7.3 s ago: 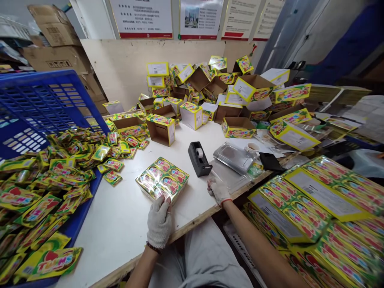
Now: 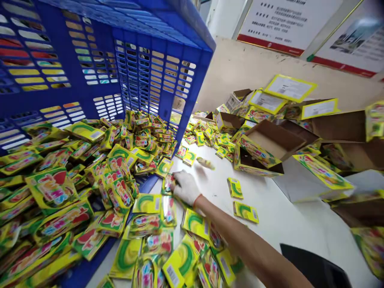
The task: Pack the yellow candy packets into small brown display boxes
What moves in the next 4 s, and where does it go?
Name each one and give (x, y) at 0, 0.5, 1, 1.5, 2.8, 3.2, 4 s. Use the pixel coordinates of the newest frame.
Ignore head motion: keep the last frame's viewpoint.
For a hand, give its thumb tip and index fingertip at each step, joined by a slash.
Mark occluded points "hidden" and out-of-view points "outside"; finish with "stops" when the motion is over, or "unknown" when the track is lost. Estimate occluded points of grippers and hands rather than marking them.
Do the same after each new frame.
right hand: (171, 183)/(172, 178) (223, 211)/(226, 205) unknown

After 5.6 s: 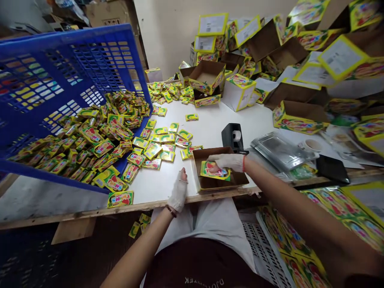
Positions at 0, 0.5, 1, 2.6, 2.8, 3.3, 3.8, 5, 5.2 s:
stack of yellow candy packets: (215, 170) (211, 184) stops
stack of yellow candy packets: hidden hidden hidden (167, 181) (167, 177) (150, 174) (137, 179) (154, 186) (188, 169)
left hand: (183, 172)/(183, 167) (201, 180)/(198, 172) (121, 202)/(111, 199) (159, 169)/(156, 164) (157, 175)/(158, 174) (138, 181)/(139, 177) (128, 191)/(125, 189) (136, 171)/(147, 168) (153, 166)/(165, 159)
right hand: (205, 169)/(205, 162) (200, 174)/(206, 184) (198, 173)/(199, 169) (163, 180)/(166, 177) (164, 173)/(167, 170) (143, 173)/(151, 166) (128, 181)/(138, 170) (153, 198)/(153, 173) (185, 172)/(183, 158)

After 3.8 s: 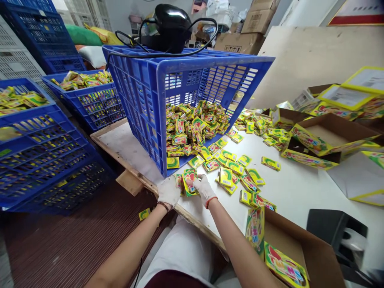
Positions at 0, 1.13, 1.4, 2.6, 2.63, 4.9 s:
stack of yellow candy packets: (191, 182) (205, 202) (275, 228) (274, 240) (273, 240) (277, 240)
left hand: (178, 186)/(175, 181) (200, 178)/(205, 180) (235, 193)/(240, 191) (271, 275)/(277, 258) (271, 276)/(277, 259) (227, 177)/(225, 171)
right hand: (186, 179)/(195, 175) (197, 213)/(208, 189) (270, 231)/(266, 208) (266, 229)/(261, 233) (266, 228)/(262, 232) (234, 177)/(237, 167)

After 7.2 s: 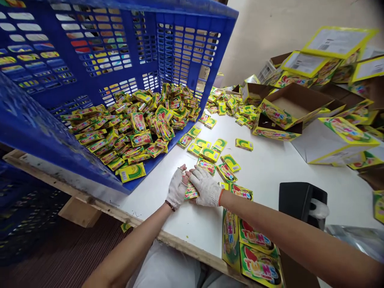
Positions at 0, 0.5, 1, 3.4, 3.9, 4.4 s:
open brown and yellow display box: (264, 248) (264, 248) (272, 253) (262, 246) stops
stack of yellow candy packets: (191, 185) (266, 192) (271, 232) (242, 208) stops
stack of yellow candy packets: hidden hidden hidden hidden (234, 190) (238, 167)
left hand: (186, 173)/(185, 165) (229, 214)/(228, 205) (279, 280)/(268, 252) (210, 177)/(215, 172) (205, 180)/(198, 171) unknown
right hand: (192, 201)/(185, 172) (270, 212)/(246, 172) (279, 245)/(250, 207) unknown

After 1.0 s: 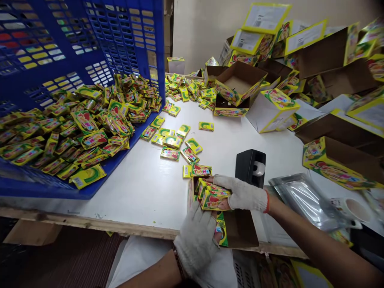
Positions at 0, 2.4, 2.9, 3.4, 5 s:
open brown and yellow display box: (223, 213) (210, 209) (210, 209) (210, 209) (202, 206)
stack of yellow candy packets: (214, 196) (196, 183) stops
stack of yellow candy packets: hidden hidden (197, 169) (190, 147) (210, 225)
left hand: (223, 231)/(217, 213) (172, 162)/(177, 157) (168, 166)/(161, 160) unknown

